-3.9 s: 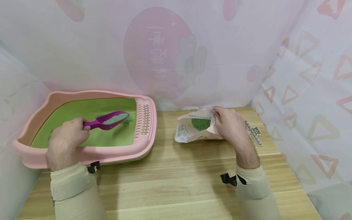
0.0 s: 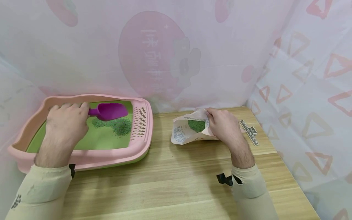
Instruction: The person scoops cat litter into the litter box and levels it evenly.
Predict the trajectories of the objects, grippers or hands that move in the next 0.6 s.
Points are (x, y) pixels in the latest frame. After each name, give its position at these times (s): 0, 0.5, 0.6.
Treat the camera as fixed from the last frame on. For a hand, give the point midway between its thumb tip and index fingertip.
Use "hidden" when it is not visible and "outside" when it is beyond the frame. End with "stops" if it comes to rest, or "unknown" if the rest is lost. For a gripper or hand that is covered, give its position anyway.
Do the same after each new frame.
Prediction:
purple plastic scoop: (108, 111) (122, 101) (126, 102)
left hand: (79, 116) (91, 106) (94, 106)

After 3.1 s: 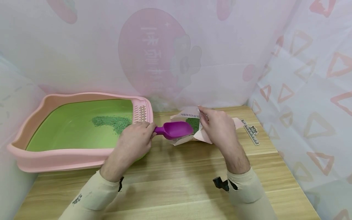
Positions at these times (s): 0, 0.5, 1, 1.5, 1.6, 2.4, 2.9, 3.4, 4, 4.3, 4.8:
purple plastic scoop: hidden (178, 133) (178, 134) (182, 131) (183, 130) (187, 127) (191, 124) (192, 124) (194, 121) stops

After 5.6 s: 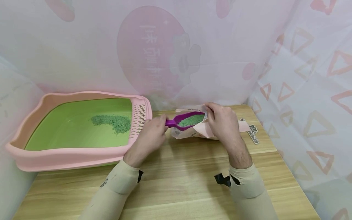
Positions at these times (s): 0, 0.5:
purple plastic scoop: (185, 121) (176, 119)
left hand: (164, 124) (154, 123)

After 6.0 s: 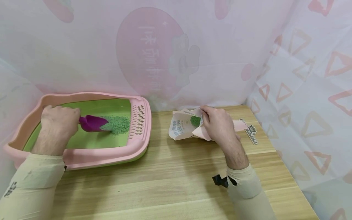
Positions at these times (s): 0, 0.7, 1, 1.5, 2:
purple plastic scoop: hidden (95, 115) (102, 109) (121, 107) (138, 114)

